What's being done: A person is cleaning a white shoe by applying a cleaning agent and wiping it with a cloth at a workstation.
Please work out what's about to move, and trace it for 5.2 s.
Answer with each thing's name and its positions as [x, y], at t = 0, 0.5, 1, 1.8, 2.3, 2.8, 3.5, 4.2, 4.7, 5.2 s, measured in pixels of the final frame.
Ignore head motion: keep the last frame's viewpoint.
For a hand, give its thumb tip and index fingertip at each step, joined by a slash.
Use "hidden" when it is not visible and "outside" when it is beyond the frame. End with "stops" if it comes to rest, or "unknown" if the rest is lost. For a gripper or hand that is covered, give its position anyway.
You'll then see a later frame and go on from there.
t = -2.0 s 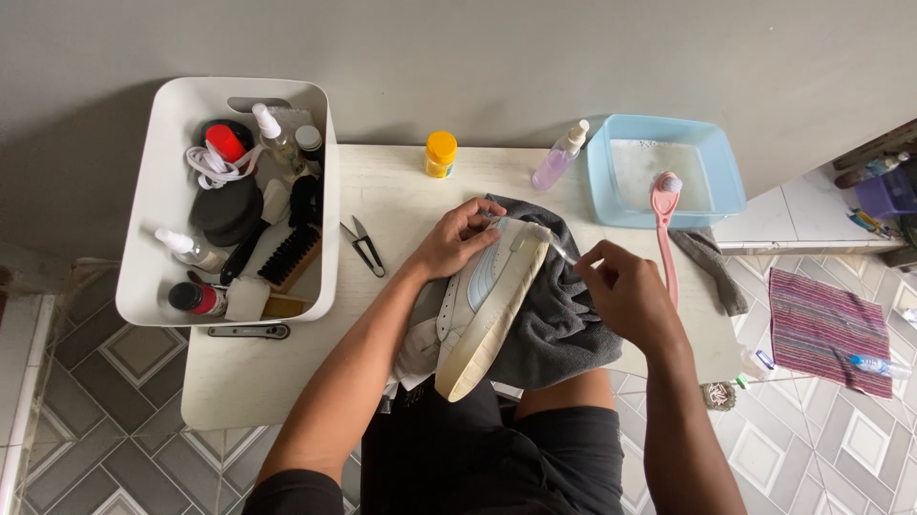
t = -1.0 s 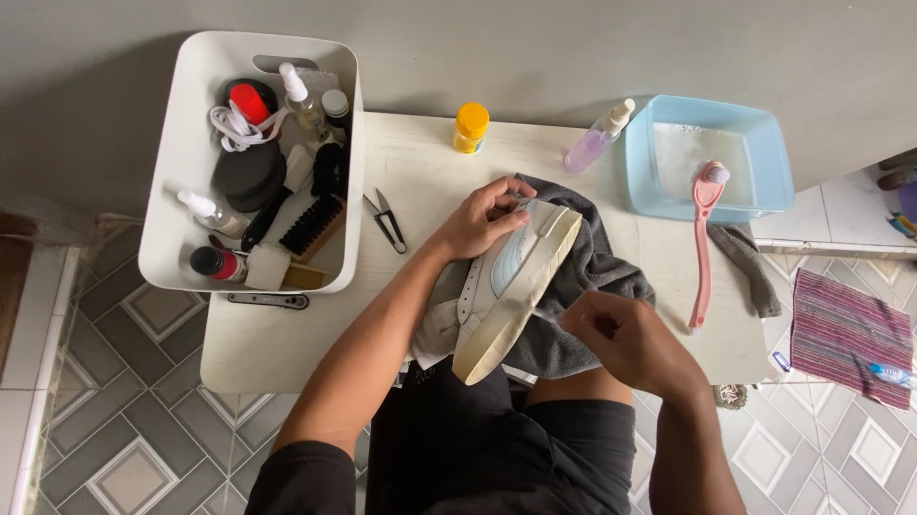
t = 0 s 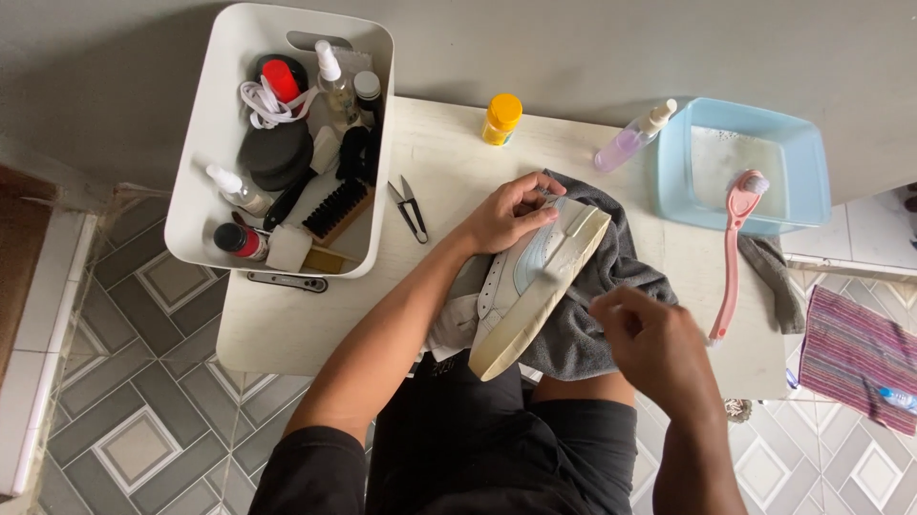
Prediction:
clear toothbrush: [577, 298] [623, 264] [631, 258] [643, 238] [581, 321] [543, 359] [521, 360] [551, 320] [584, 299] [616, 294]
right hand: [611, 308]/[593, 316] [638, 277]/[625, 277] [641, 273]/[636, 274] [651, 258]/[642, 259] [591, 332]/[588, 343] [563, 357]/[557, 368] [554, 369]/[549, 374] [579, 326]/[568, 332] [599, 310]/[591, 314] [622, 299]/[608, 300]

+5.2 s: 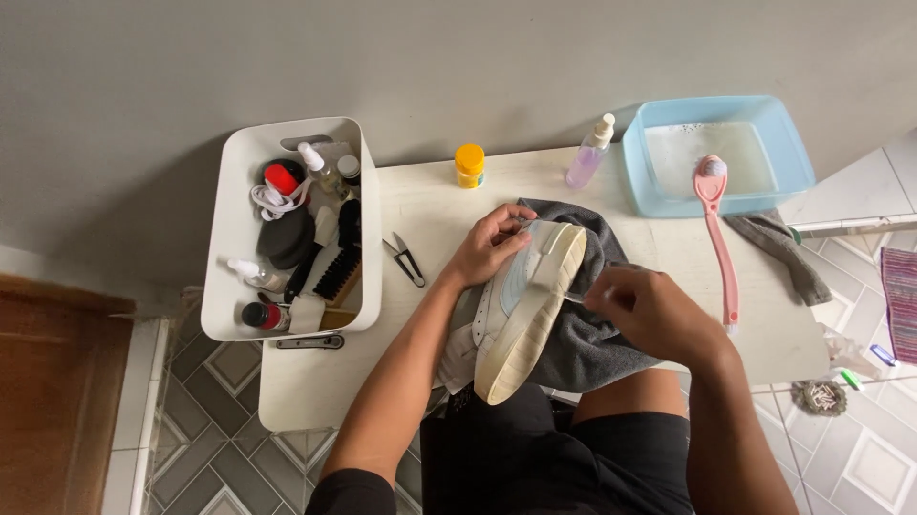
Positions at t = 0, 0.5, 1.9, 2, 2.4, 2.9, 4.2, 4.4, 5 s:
white sneaker with light blue stripe: [521, 309] [524, 309] [522, 310] [522, 310] [522, 307] [516, 314] [518, 289] [519, 288] [523, 302]
clear toothbrush: [573, 299] [581, 278] [669, 226] stops
dark grey cloth: [590, 315] [590, 315] [590, 315] [592, 301] [583, 291] [547, 267] [529, 305] [529, 303] [567, 310]
right hand: [604, 302]/[593, 307] [607, 291]/[601, 291] [661, 267]/[681, 237] [644, 284]/[674, 263] [660, 234]/[659, 237] [529, 306]/[530, 306] [458, 387]/[463, 376] [471, 373]/[475, 365] [570, 243]/[565, 226]

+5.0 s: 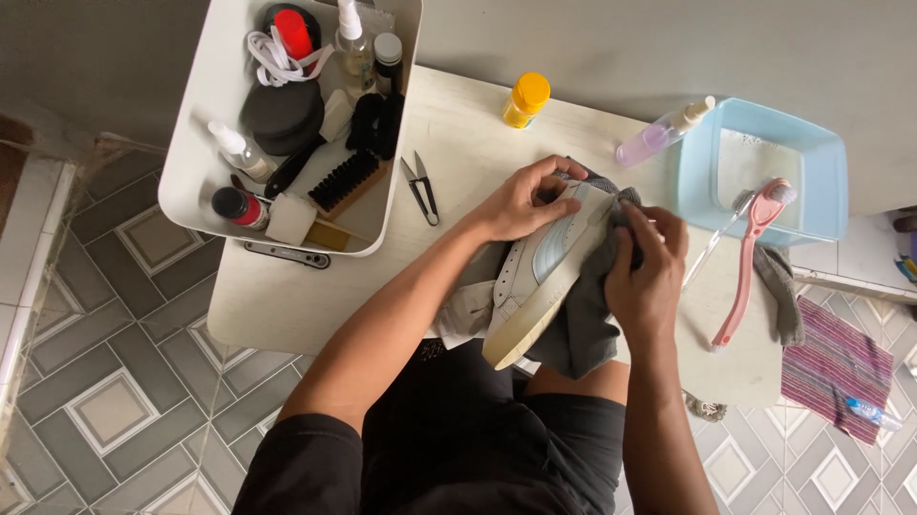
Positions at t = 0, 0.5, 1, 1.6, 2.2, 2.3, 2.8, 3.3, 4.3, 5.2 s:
white sneaker with light blue stripe: [543, 272] [547, 270] [550, 270] [548, 264] [552, 268] [552, 267] [578, 276] [574, 274] [573, 279] [568, 278]
dark grey cloth: [587, 293] [589, 293] [588, 298] [610, 253] [600, 271] [618, 259] stops
black thread snips: [420, 189] [420, 189] [420, 189] [420, 189] [420, 189] [420, 189] [420, 189] [422, 182] [448, 260] [568, 324]
left hand: [575, 202]/[582, 176] [577, 201]/[583, 177] [578, 202]/[583, 177] [581, 202]/[585, 177] [581, 200]/[584, 177] [582, 199]/[584, 181] [588, 212]/[590, 179] [472, 234]/[455, 204] [470, 272]/[459, 250] [572, 340]/[580, 311]
right hand: [623, 227]/[624, 207] [619, 236]/[617, 220] [604, 267]/[606, 258] [535, 297]/[542, 295] [574, 295]/[577, 289] [556, 324]/[587, 293] [533, 382]/[609, 307] [561, 391]/[614, 306] [565, 396]/[611, 307] [556, 394]/[605, 307]

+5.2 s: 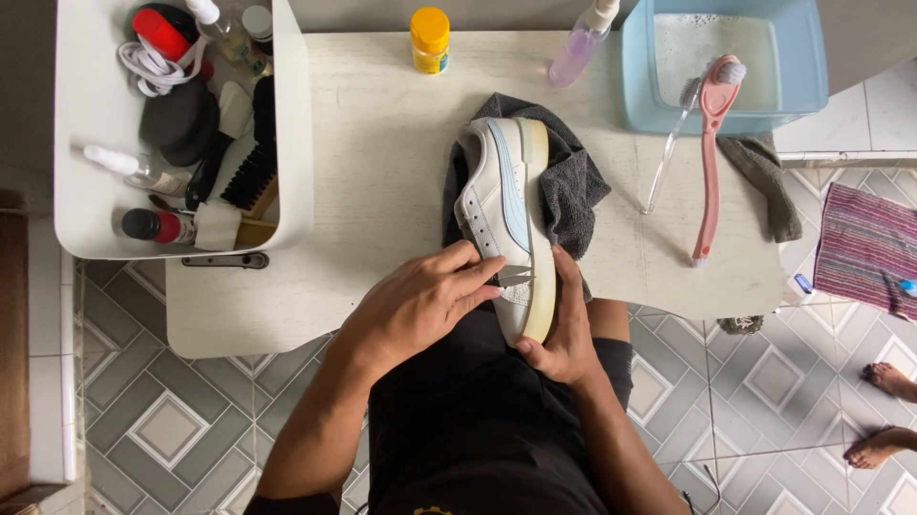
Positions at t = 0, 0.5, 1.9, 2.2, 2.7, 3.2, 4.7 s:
black thread snips: [500, 276] [496, 274] [496, 275] [496, 274] [492, 276] [364, 209] [377, 202]
left hand: [497, 292]/[507, 260] [490, 290]/[508, 258] [491, 290]/[506, 260] [490, 290]/[508, 262] [480, 287]/[498, 265] [374, 218]/[362, 192] [473, 269]/[458, 213]

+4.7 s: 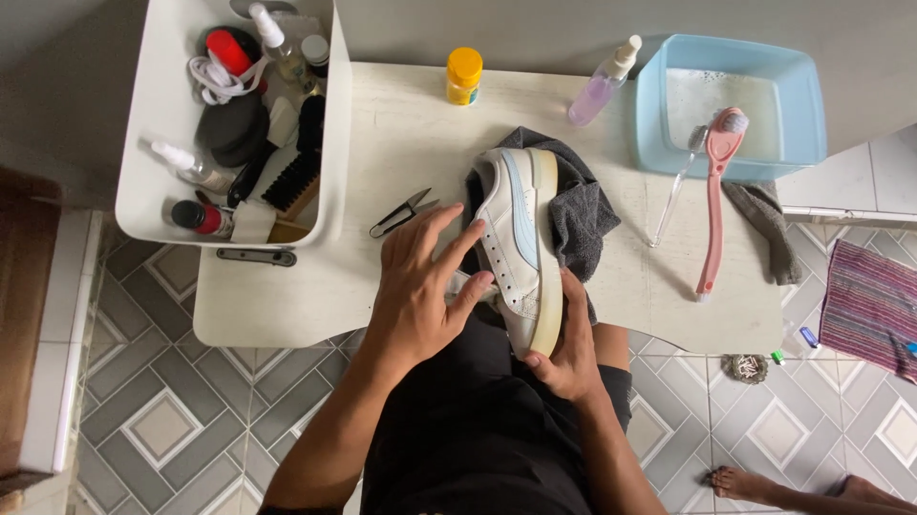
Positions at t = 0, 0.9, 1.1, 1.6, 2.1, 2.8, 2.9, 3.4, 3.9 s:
dark grey cloth: [577, 215] [594, 251] [575, 252] [564, 246] [564, 237] [561, 255] [563, 240] [562, 232] [574, 251]
left hand: [493, 276]/[482, 224] [505, 203]/[488, 181] [521, 174]/[494, 146] [522, 174]/[519, 140] [517, 176]/[513, 148] [513, 169]/[518, 135] [514, 165]/[518, 126] [512, 169]/[519, 130] [513, 176]/[517, 133]
right hand: [525, 362]/[557, 273] [607, 353]/[640, 290] [570, 338]/[596, 293] [533, 195]/[534, 177] [549, 153]/[548, 154] [521, 191]/[521, 173] [520, 161]/[525, 147] [535, 134]/[539, 135] [515, 334]/[508, 318]

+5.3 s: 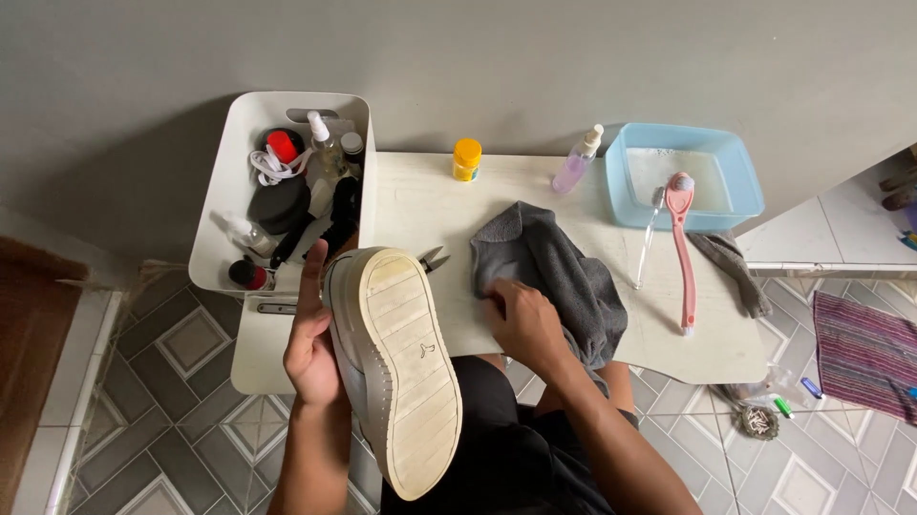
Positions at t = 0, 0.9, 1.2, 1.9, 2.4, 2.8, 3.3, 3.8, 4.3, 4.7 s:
white sneaker with light blue stripe: [393, 365] [406, 356] [360, 388] [375, 374] [502, 271] [511, 267] [542, 262] [511, 269] [486, 279] [484, 278]
dark grey cloth: [553, 279] [520, 302] [519, 267] [575, 238] stops
left hand: [325, 314]/[315, 244] [336, 307]/[328, 238] [282, 354]/[269, 268] [293, 335]/[289, 270] [475, 199]/[491, 166] [502, 199]/[519, 178] [514, 180]/[516, 169] [479, 272]/[476, 259] [506, 182]/[507, 173] [489, 175]/[518, 197]
right hand: [489, 303]/[485, 303] [467, 301]/[488, 258] [477, 229]/[498, 194] [402, 321]/[386, 284] [550, 279]/[549, 257] [534, 299]/[524, 272] [584, 315]/[571, 260] [523, 306]/[538, 264] [479, 325]/[510, 272] [492, 333]/[525, 283]

